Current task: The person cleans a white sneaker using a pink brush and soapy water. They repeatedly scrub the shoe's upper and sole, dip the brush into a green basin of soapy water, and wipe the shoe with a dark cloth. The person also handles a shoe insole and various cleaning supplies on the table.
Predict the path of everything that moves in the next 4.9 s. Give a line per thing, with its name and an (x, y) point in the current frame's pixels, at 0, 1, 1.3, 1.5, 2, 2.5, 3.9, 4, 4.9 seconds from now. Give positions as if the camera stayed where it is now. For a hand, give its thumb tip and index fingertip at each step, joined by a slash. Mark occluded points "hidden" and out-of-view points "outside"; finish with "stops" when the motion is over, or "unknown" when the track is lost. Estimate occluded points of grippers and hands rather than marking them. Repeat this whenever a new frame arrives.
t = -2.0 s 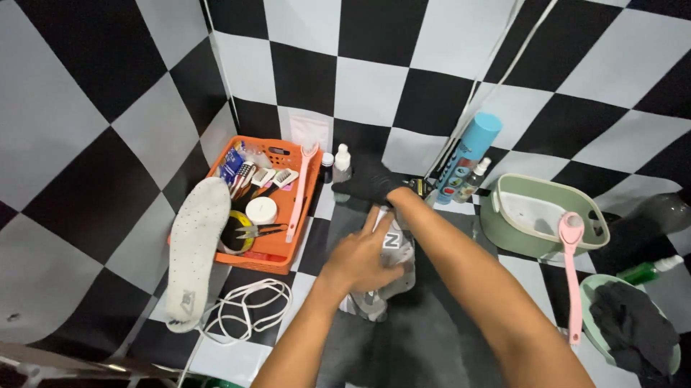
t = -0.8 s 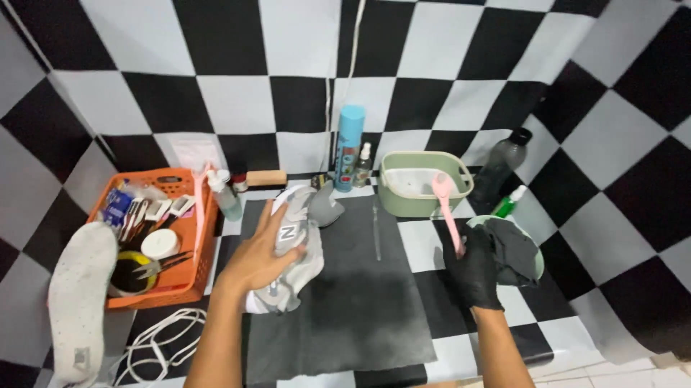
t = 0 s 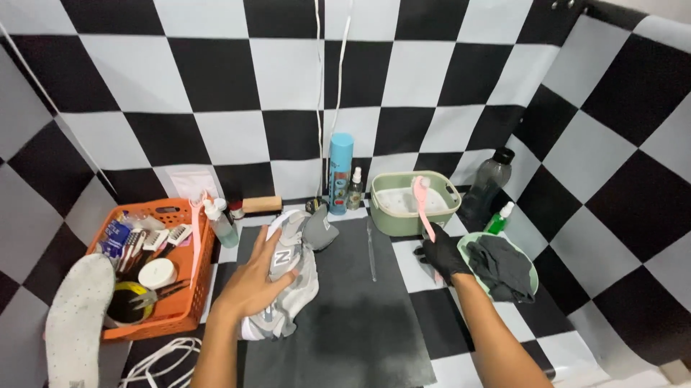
pink long-handled brush: (423, 209) (418, 200) (413, 205) (407, 206) (410, 209) (425, 178) (328, 262) (315, 278) (322, 262)
right hand: (415, 241)/(421, 225) (438, 210)/(436, 202) (431, 208)/(429, 204) (425, 202)/(422, 202) (421, 206)/(422, 204) (450, 194)/(449, 185) (361, 255)/(351, 251) (340, 268)/(330, 268) (341, 266)/(341, 255)

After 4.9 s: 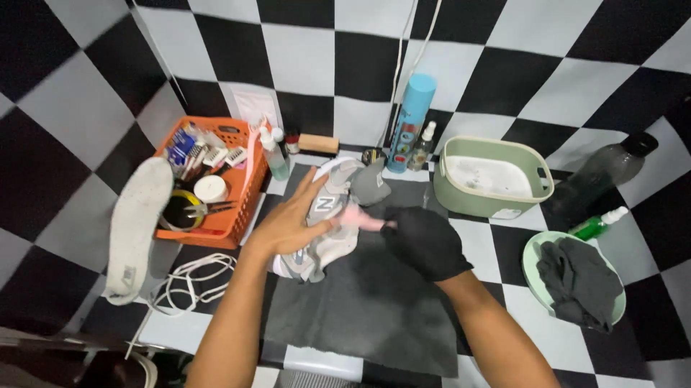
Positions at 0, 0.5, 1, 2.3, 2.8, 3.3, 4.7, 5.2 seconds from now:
pink long-handled brush: (365, 221) (357, 236) (360, 237) (353, 244) (355, 241) (490, 178) (486, 171) (532, 125)
right hand: (384, 229)/(388, 217) (370, 236)/(379, 245) (382, 231)/(385, 230) (383, 235)/(372, 229) (377, 238)/(369, 241) (526, 199)/(516, 196) (508, 176)/(510, 175) (564, 154)/(567, 147)

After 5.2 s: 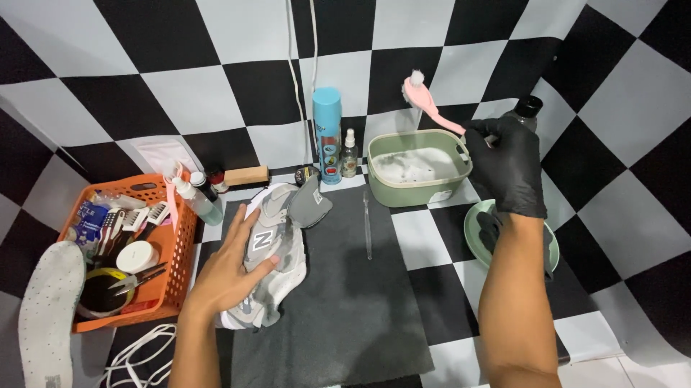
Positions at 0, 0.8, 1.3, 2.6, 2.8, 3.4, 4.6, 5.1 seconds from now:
pink long-handled brush: (433, 112) (431, 109) (428, 121) (428, 175) (432, 163) (416, 169) (305, 281) (317, 238)
right hand: (466, 132)/(467, 125) (465, 128)/(468, 117) (468, 138)/(462, 125) (457, 172)/(456, 170) (468, 164)/(483, 156) (452, 171)/(451, 172) (324, 275)/(315, 267) (336, 235)/(335, 231)

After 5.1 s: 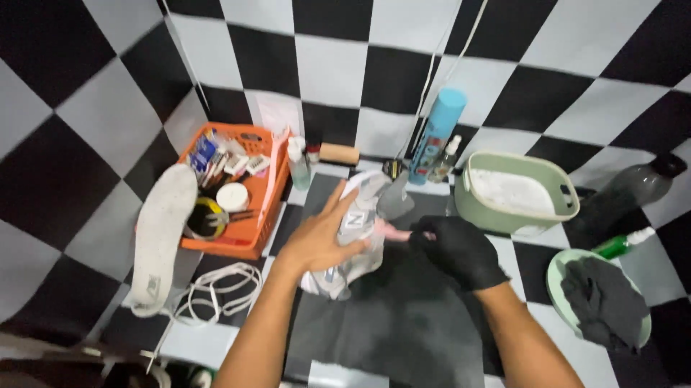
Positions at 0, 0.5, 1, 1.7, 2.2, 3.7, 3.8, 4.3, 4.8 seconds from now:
pink long-handled brush: (396, 234) (385, 273) (397, 233) (378, 280) (382, 265) (515, 206) (528, 194) (515, 204) (513, 204)
right hand: (418, 237)/(414, 234) (396, 272)/(390, 267) (413, 235)/(413, 238) (397, 274)/(393, 265) (393, 263)/(390, 260) (553, 218)/(549, 219) (560, 208)/(556, 205) (555, 217)/(553, 213) (553, 216)/(551, 210)

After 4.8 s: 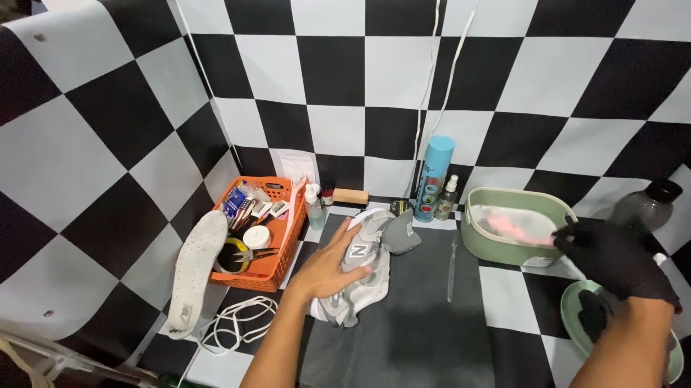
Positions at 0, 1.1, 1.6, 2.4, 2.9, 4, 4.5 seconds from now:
pink long-handled brush: (518, 232) (403, 260) (388, 301) (396, 273) (399, 279) (382, 308) (397, 265)
right hand: (558, 241)/(558, 237) (419, 274)/(419, 267) (407, 301)/(406, 297) (414, 285)/(417, 263) (420, 277)/(424, 284) (395, 311)/(401, 313) (413, 282)/(413, 275)

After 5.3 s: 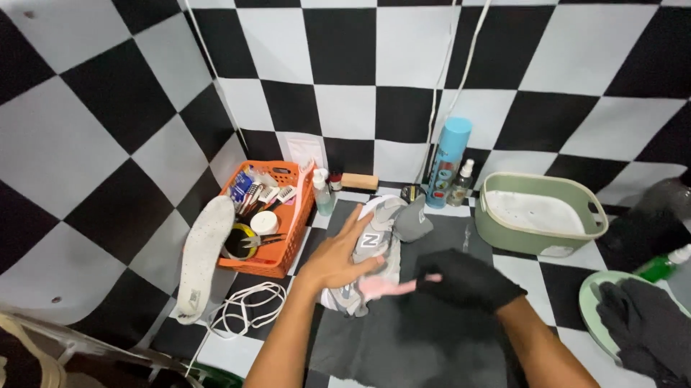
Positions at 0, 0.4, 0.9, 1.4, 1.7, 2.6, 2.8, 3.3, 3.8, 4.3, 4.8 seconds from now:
pink long-handled brush: (395, 288) (411, 255) (394, 290) (401, 270) (400, 278) (537, 210) (533, 216) (516, 219) (561, 178) (560, 172) (573, 173)
right hand: (416, 279)/(411, 271) (429, 253)/(432, 256) (408, 285)/(399, 282) (418, 271)/(414, 272) (418, 270)/(417, 270) (562, 217)/(561, 210) (555, 222)/(557, 218) (544, 222)/(540, 225) (593, 200)/(594, 194) (596, 196)/(602, 188) (591, 201)/(600, 187)

